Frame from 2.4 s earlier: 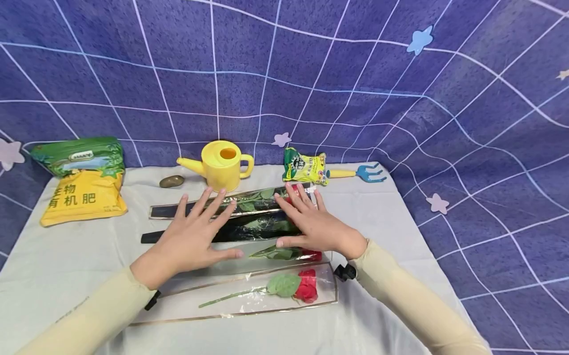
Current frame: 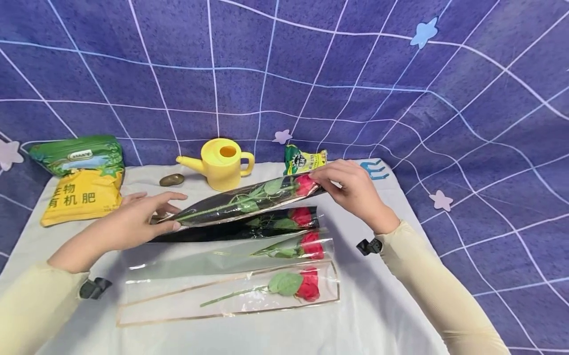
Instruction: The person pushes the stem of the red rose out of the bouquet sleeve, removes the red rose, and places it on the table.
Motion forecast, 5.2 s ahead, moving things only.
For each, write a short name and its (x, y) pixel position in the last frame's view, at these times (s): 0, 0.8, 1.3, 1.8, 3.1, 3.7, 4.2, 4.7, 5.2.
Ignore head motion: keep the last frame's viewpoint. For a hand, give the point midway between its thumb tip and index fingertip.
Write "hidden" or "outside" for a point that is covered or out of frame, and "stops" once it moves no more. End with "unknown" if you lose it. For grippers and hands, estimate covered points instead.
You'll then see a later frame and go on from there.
black bouquet sleeve with gold trim: (238, 203) (240, 196) (278, 185) (284, 187) (275, 193) (266, 199) stops
red rose: (262, 194) (261, 186) (294, 176) (299, 179) (312, 171) (305, 172) (305, 172) (317, 171) (322, 172)
left hand: (178, 213) (194, 217) (215, 218) (223, 219) (219, 221) (224, 215) (233, 219) (246, 212) (238, 214)
right hand: (309, 179) (307, 190) (293, 178) (289, 179) (296, 176) (298, 174) (289, 176) (278, 187) (295, 175)

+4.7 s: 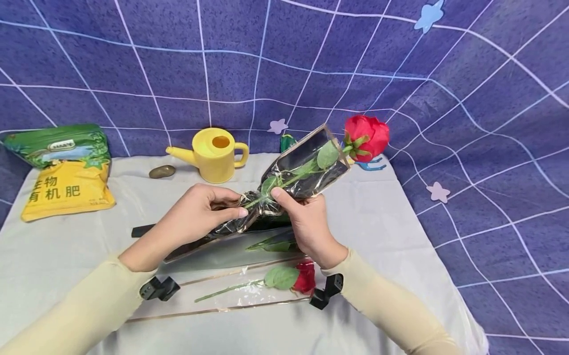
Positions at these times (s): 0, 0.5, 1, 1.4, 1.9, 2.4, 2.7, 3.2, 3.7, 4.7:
black bouquet sleeve with gold trim: (260, 201) (261, 197) (253, 203) (250, 212) (248, 209) (248, 212) (243, 215) (234, 220) (234, 227) (224, 247)
red rose: (315, 165) (320, 165) (315, 168) (323, 169) (321, 167) (324, 168) (319, 169) (306, 177) (306, 183) (369, 185)
left hand: (241, 208) (232, 209) (231, 209) (246, 206) (237, 207) (236, 204) (234, 208) (220, 211) (221, 219) (205, 242)
right hand: (274, 181) (292, 168) (305, 160) (287, 176) (290, 173) (296, 168) (299, 175) (325, 172) (323, 173) (385, 168)

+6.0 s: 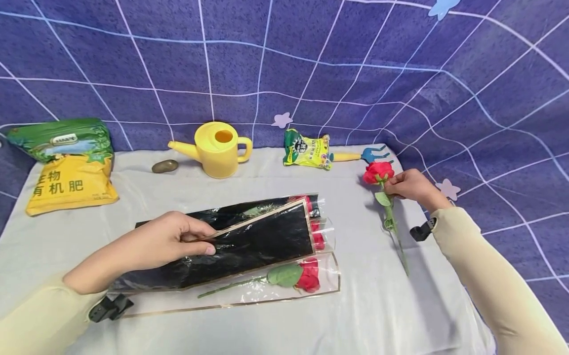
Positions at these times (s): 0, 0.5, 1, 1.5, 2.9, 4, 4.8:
black bouquet sleeve with gold trim: (229, 252) (231, 247) (226, 255) (231, 248) (240, 180) (238, 194) (231, 187)
red rose: (389, 209) (388, 209) (389, 210) (376, 190) stops
left hand: (211, 249) (215, 248) (217, 248) (215, 241) (167, 188) (165, 205) (188, 208)
right hand: (379, 191) (377, 193) (360, 179) (306, 209) (303, 171) (300, 195) (297, 186)

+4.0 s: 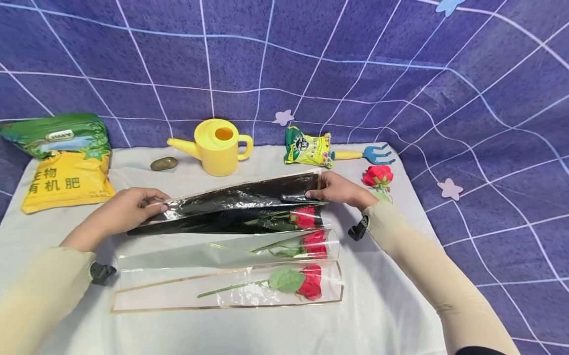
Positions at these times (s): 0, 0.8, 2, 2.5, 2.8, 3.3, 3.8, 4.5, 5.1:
black bouquet sleeve with gold trim: (240, 196) (235, 191) (223, 203) stops
black and clear bouquet sleeve: (236, 222) (236, 222) (240, 216) (236, 206) (235, 216) (238, 207) (275, 190) (268, 195) (274, 194)
red rose: (272, 220) (272, 220) (274, 212) (282, 204) (285, 213) (285, 189) (324, 163) (317, 165) (330, 164)
left hand: (164, 204) (188, 207) (202, 218) (194, 206) (201, 211) (207, 205) (234, 202) (221, 230) (225, 224)
right hand: (301, 194) (298, 185) (293, 211) (306, 194) (307, 192) (303, 179) (281, 179) (269, 180) (265, 187)

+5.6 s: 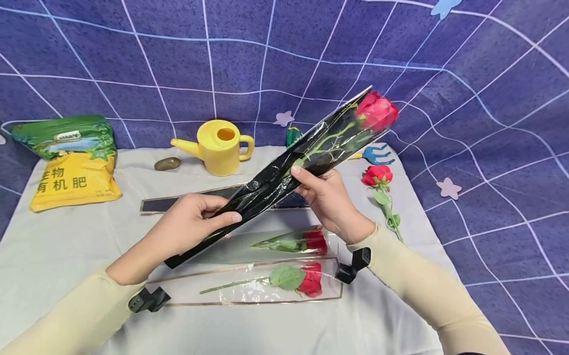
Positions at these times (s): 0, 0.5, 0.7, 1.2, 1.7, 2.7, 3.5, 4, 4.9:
black and clear bouquet sleeve: (274, 182) (273, 183) (274, 182) (277, 181) (276, 184) (276, 181) (276, 175) (269, 186) (263, 193)
red rose: (331, 140) (326, 142) (330, 142) (338, 134) (338, 145) (338, 140) (336, 136) (340, 131) (353, 138)
left hand: (225, 223) (230, 221) (228, 222) (240, 215) (241, 216) (235, 218) (233, 216) (236, 216) (219, 230)
right hand: (290, 167) (291, 165) (291, 163) (280, 169) (270, 177) (291, 162) (303, 153) (281, 171) (295, 164)

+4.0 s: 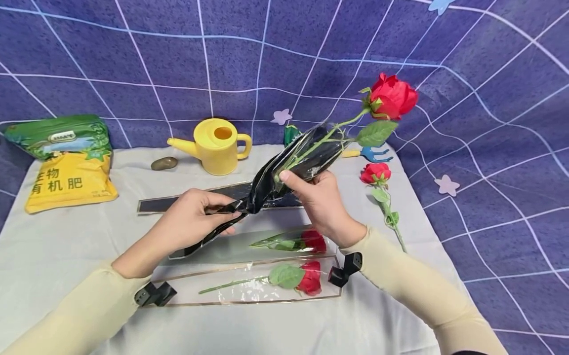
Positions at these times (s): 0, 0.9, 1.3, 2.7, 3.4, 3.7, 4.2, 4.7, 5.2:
black and clear bouquet sleeve: (267, 185) (260, 193) (259, 193) (233, 200) (234, 212) (230, 222) (225, 235) stops
red rose: (338, 129) (351, 136) (348, 138) (312, 167) (323, 170) (354, 166) (437, 157) (399, 218) (371, 215)
left hand: (234, 215) (216, 230) (234, 212) (199, 223) (194, 235) (195, 242) (183, 252) (186, 255) (188, 255)
right hand: (279, 170) (292, 162) (287, 165) (334, 166) (347, 159) (375, 149) (460, 134) (387, 194) (360, 195)

